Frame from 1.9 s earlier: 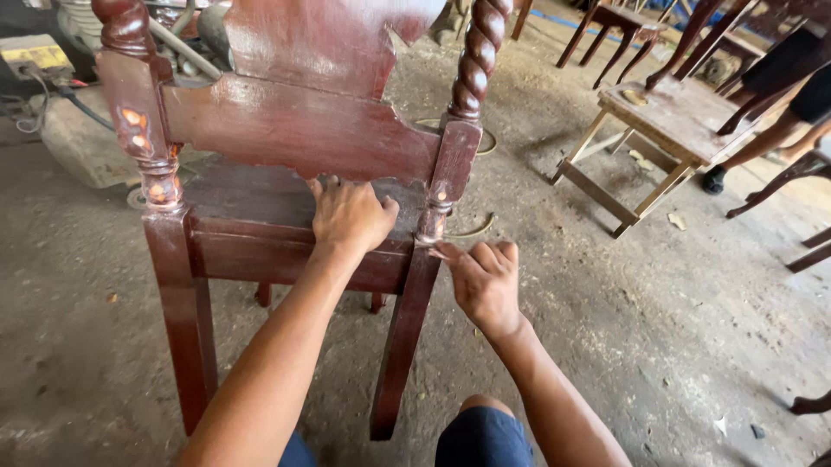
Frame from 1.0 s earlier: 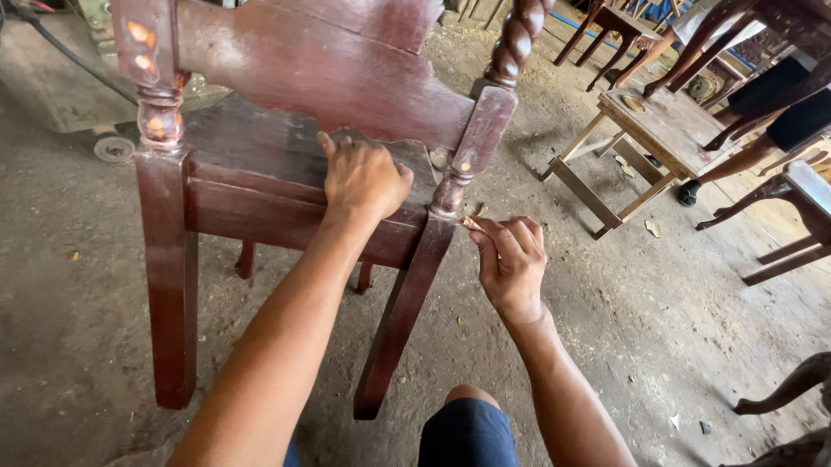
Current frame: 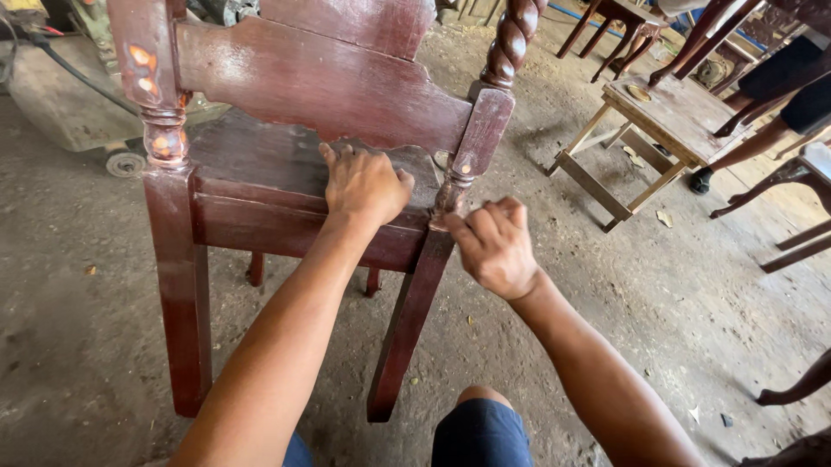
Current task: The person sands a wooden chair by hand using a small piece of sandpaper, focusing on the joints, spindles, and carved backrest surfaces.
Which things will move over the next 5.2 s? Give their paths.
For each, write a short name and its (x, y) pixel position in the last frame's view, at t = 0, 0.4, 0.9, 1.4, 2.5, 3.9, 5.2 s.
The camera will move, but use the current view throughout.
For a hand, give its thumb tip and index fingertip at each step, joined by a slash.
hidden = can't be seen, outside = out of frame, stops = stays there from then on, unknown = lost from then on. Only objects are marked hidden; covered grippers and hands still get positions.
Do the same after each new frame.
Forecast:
dark red carved wooden chair: (316, 140) (313, 139) (297, 138) (311, 139) (303, 139) (290, 146) (290, 155)
small folded piece of sandpaper: (439, 223) (439, 222) (482, 214) (494, 237) (428, 220) (456, 252) (433, 237)
left hand: (404, 174)/(375, 184) (402, 171)/(374, 182) (403, 171)/(371, 183) (397, 170)/(369, 173) (395, 172)/(369, 175) (388, 170)/(362, 183) (363, 186)/(350, 196)
right hand: (450, 224)/(450, 217) (448, 219)/(451, 216) (478, 216)/(477, 215) (488, 240)/(484, 245) (457, 208)/(449, 218) (460, 252)/(456, 247) (443, 231)/(437, 220)

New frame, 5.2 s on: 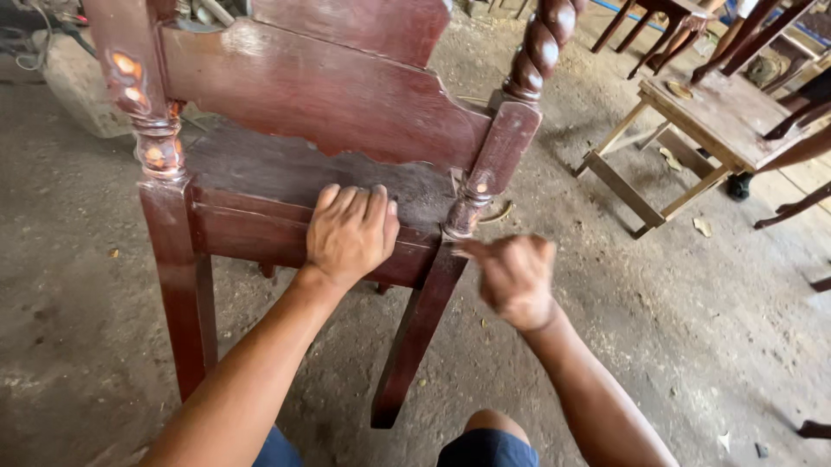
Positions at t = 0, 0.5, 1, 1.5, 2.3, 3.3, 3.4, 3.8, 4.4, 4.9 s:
dark red carved wooden chair: (318, 162) (308, 149) (314, 133) (308, 135) (317, 142) (318, 145) (317, 141) (320, 148) (312, 162) outside
small folded piece of sandpaper: (460, 252) (497, 237) (423, 199) (445, 161) hidden (444, 186) (438, 177) (435, 197) (577, 107) (653, 168)
left hand: (390, 196)/(376, 205) (387, 194)/(371, 200) (385, 189)/(369, 203) (388, 196)/(373, 205) (395, 193)/(374, 204) (392, 201)/(373, 212) (393, 202)/(374, 214) (391, 209)/(374, 218) (379, 219)/(369, 210) (370, 264)/(364, 233)
right hand: (469, 246)/(465, 234) (486, 230)/(481, 226) (455, 208)/(464, 227) (454, 167)/(454, 162) (445, 169)/(445, 167) (444, 196)/(451, 176) (455, 189)/(462, 177) (449, 208)/(447, 192) (571, 128)/(573, 120) outside

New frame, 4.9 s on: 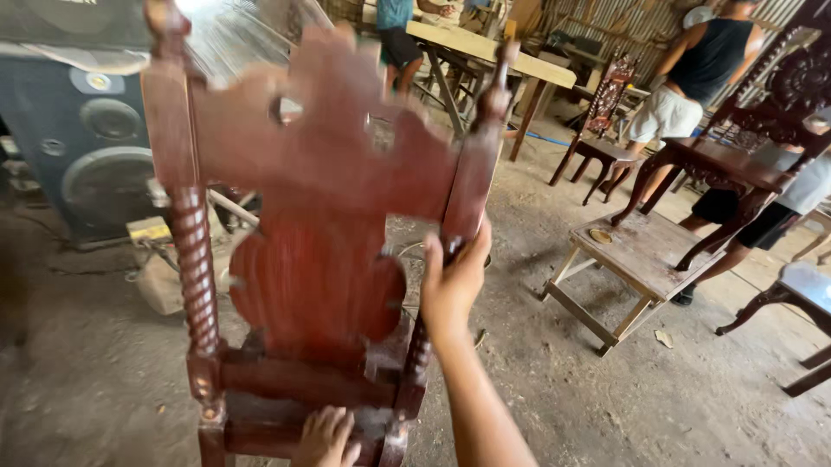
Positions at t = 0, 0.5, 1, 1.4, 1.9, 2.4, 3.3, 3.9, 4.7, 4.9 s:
dark red carved wooden chair: (318, 311) (316, 313) (400, 288) (414, 340) (430, 343) (413, 276) (322, 322) (460, 180) (610, 265) (633, 290)
small folded piece of sandpaper: (481, 390) (524, 432) outside outside outside (623, 344) (462, 164) (546, 233) (612, 287) (707, 399)
left hand: (357, 437)/(353, 412) (352, 296)/(294, 164) (343, 324)/(324, 244) (306, 376)/(270, 304) (282, 352)/(254, 286) (222, 279)/(212, 229) (80, 330)/(87, 331) (397, 113)/(389, 143) (663, 189)/(647, 211) (802, 307)/(773, 313)
right hand: (431, 239)/(481, 213) (411, 368)/(451, 335) outside/(559, 457) outside outside (625, 362)/(600, 318) (478, 187)/(489, 125) (572, 113)/(564, 79) (611, 306)/(635, 278) (698, 391)/(695, 368)

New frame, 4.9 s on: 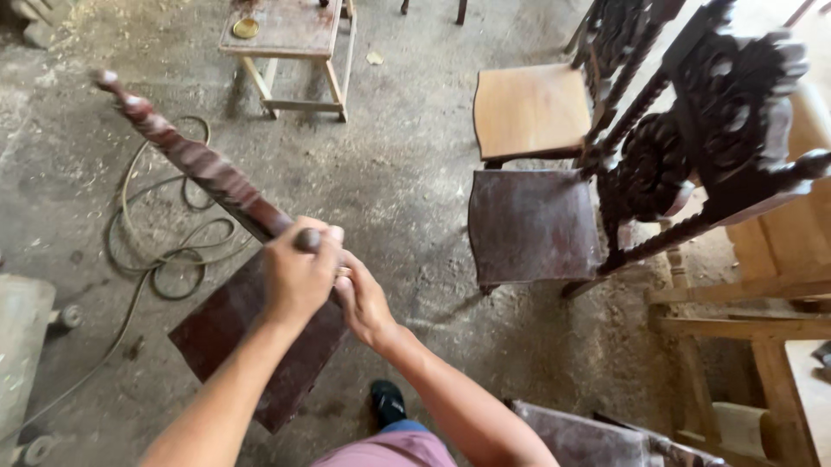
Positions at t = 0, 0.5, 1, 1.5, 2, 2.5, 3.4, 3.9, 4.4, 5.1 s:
dark red carved wooden chair: (253, 279) (301, 242) (273, 227) (296, 157) (349, 104) (437, 59) (509, 40) (516, 59) (506, 92) (419, 164)
small folded piece of sandpaper: (343, 271) (403, 234) (379, 234) hidden hidden hidden hidden hidden hidden hidden
left hand: (328, 228)/(322, 236) (377, 212)/(369, 218) (249, 204)/(228, 184) (257, 127)/(267, 125) (291, 83)/(309, 105) (422, 9)/(430, 43) outside/(516, 3) unknown
right hand: (334, 279)/(332, 250) (402, 252)/(402, 224) (371, 287)/(386, 227) (358, 291)/(373, 249) (372, 262)/(366, 246) (415, 220)/(421, 206) (471, 141)/(502, 104) (494, 147)/(522, 127) (526, 170)/(547, 152) (402, 232)/(404, 232)

